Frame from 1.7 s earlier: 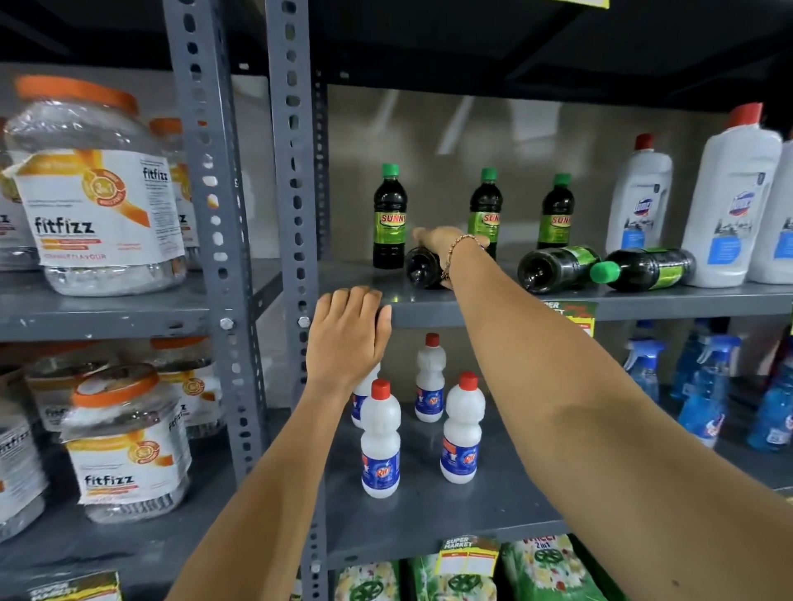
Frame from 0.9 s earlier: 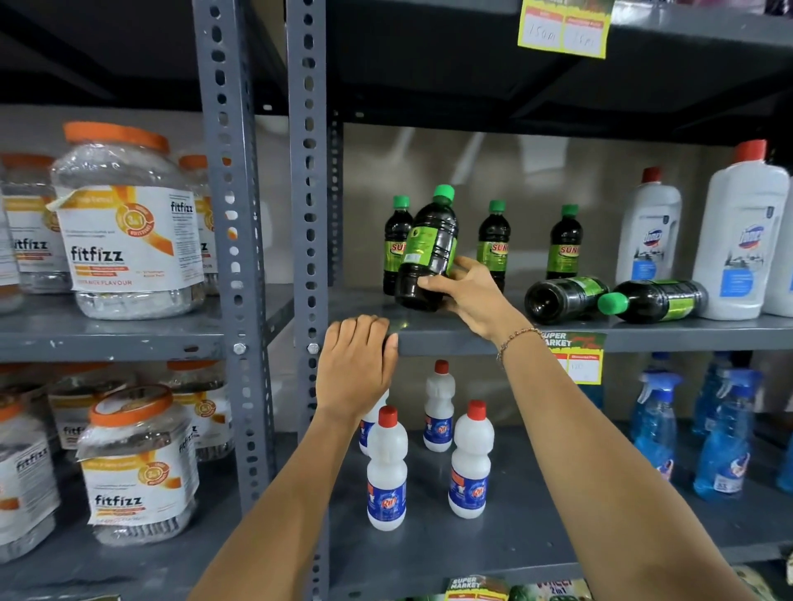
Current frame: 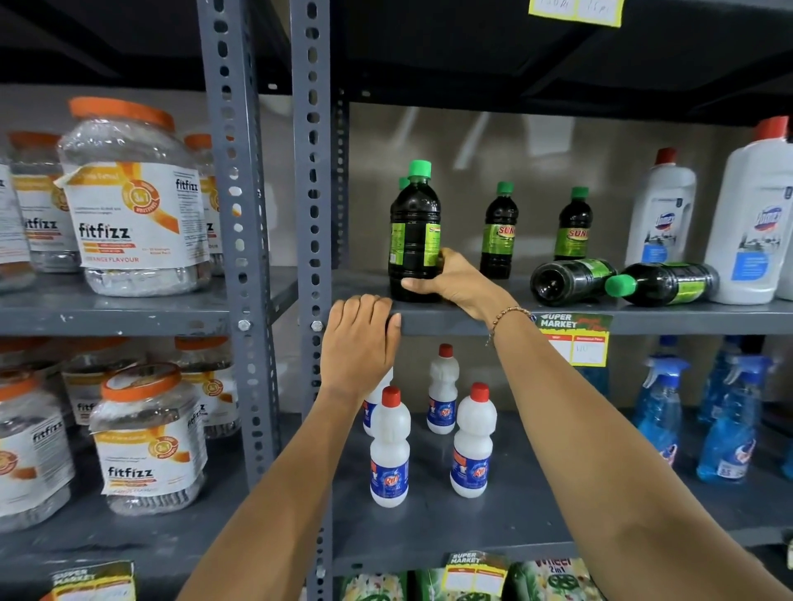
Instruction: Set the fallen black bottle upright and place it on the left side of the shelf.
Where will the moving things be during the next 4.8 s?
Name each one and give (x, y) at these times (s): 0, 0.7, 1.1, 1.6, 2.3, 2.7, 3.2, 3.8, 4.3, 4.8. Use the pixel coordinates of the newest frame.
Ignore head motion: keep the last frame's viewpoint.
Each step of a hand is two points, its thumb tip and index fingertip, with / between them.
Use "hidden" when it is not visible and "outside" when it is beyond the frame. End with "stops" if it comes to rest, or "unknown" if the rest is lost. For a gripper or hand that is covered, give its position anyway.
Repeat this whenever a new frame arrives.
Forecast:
left hand: (391, 312)/(378, 305) (391, 312)/(378, 308) (391, 313)/(379, 308) (391, 312)/(380, 308) (392, 312)/(381, 309) (399, 285)/(383, 289) (418, 281)/(400, 266) (424, 285)/(394, 266) (426, 288)/(396, 267) (422, 263)/(403, 268)
right hand: (403, 290)/(411, 267) (395, 287)/(428, 254) (402, 290)/(429, 259) (405, 293)/(410, 270) (396, 287)/(425, 262) (406, 281)/(425, 263) (430, 283)/(429, 264) (438, 286)/(434, 266) (441, 288)/(436, 265) (474, 261)/(468, 267)

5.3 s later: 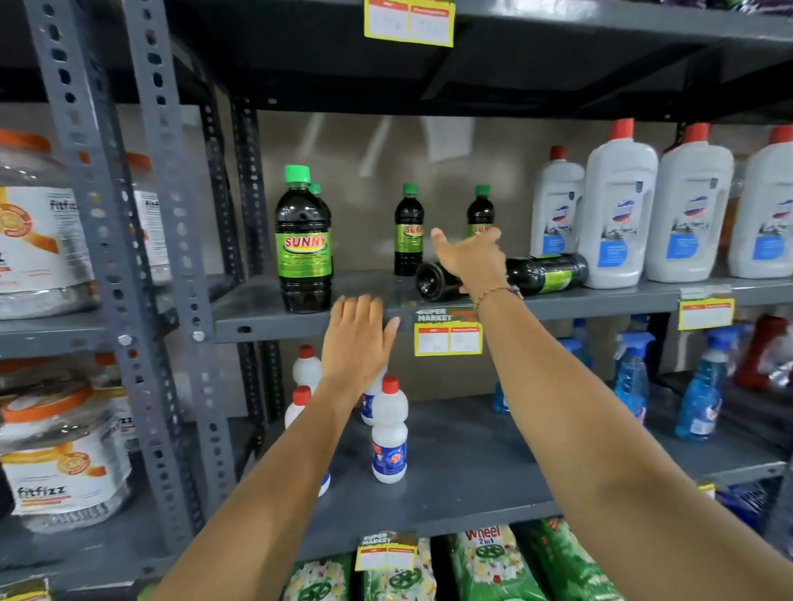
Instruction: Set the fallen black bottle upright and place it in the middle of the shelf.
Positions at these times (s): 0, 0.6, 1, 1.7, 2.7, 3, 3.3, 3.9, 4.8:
black Sunny bottle with green cap: (446, 279) (448, 280) (420, 262) (420, 238) stops
left hand: (392, 317)/(371, 314) (387, 311)/(369, 309) (389, 304)/(369, 313) (389, 308)/(378, 309) (388, 308)/(378, 315) (387, 308)/(379, 314) (387, 308)/(379, 314) (389, 307)/(379, 314) (421, 281)/(409, 265)
right hand: (435, 236)/(481, 242) (420, 263)/(440, 267) (402, 256)/(427, 253) (406, 281)/(431, 257) (415, 281)/(439, 257) (412, 277)/(429, 260) (427, 274)/(448, 257) (421, 273)/(452, 254) (431, 273)/(433, 270)

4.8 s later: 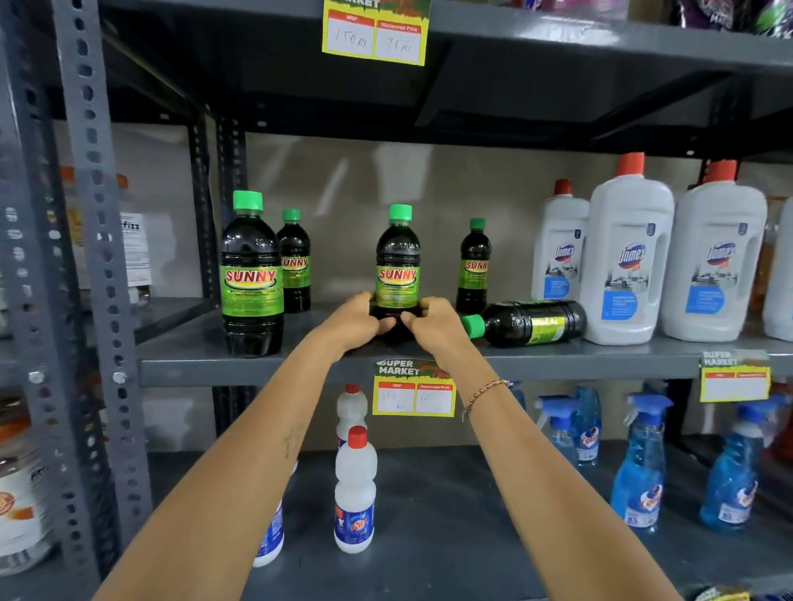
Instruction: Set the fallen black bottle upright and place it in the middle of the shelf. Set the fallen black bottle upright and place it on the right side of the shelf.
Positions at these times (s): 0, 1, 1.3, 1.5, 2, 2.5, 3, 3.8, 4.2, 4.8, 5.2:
black Sunny bottle with green cap: (528, 323) (528, 323) (528, 323) (528, 323) (528, 323) (528, 322) (531, 278) (525, 280) (529, 280) (520, 279) (519, 278)
left hand: (393, 323)/(384, 302) (406, 336)/(396, 314) (402, 339)/(393, 314) (402, 340)/(392, 314) (488, 349)/(477, 350) (500, 345)/(457, 325) (498, 345)/(472, 356) stops
right hand: (403, 315)/(408, 310) (420, 325)/(416, 314) (420, 328)/(416, 314) (420, 328)/(416, 314) (520, 303)/(504, 281) (536, 346)/(522, 320) (505, 289)/(526, 279) (514, 320)/(522, 290) (504, 322)/(522, 300) (498, 323)/(524, 290) (492, 326)/(524, 290)

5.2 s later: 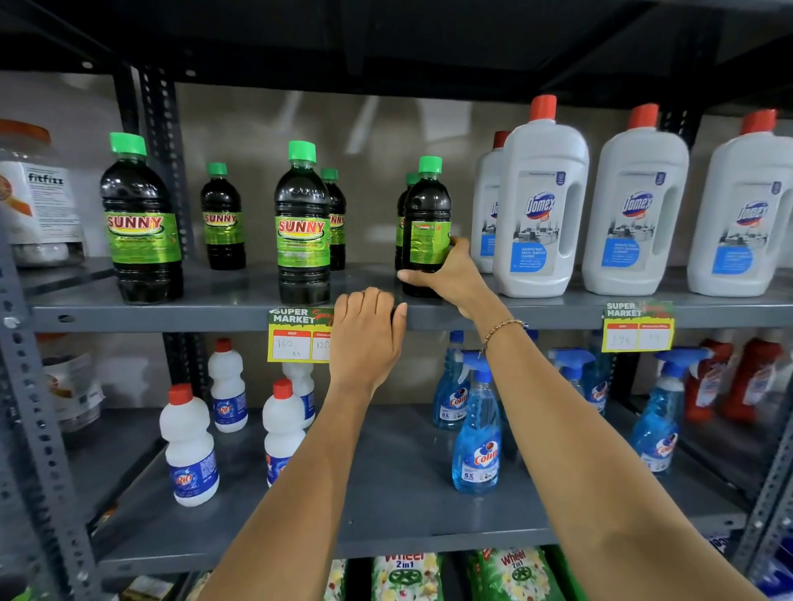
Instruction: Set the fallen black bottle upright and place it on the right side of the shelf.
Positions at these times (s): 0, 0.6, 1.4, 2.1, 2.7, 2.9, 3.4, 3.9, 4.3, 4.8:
black Sunny bottle with green cap: (426, 229) (426, 230) (423, 231) (428, 227) (430, 228) (434, 229) (447, 229) stops
left hand: (396, 300)/(380, 311) (396, 302)/(381, 312) (397, 300)/(381, 311) (391, 293)/(382, 309) (424, 280)/(408, 262) (427, 282)/(407, 261) (436, 284)/(410, 259) stops
right hand: (398, 278)/(441, 244) (399, 279)/(430, 256) (405, 276)/(437, 250) (406, 276)/(434, 254) (431, 275)/(430, 261) (435, 274)/(432, 260) (446, 276)/(444, 257) stops

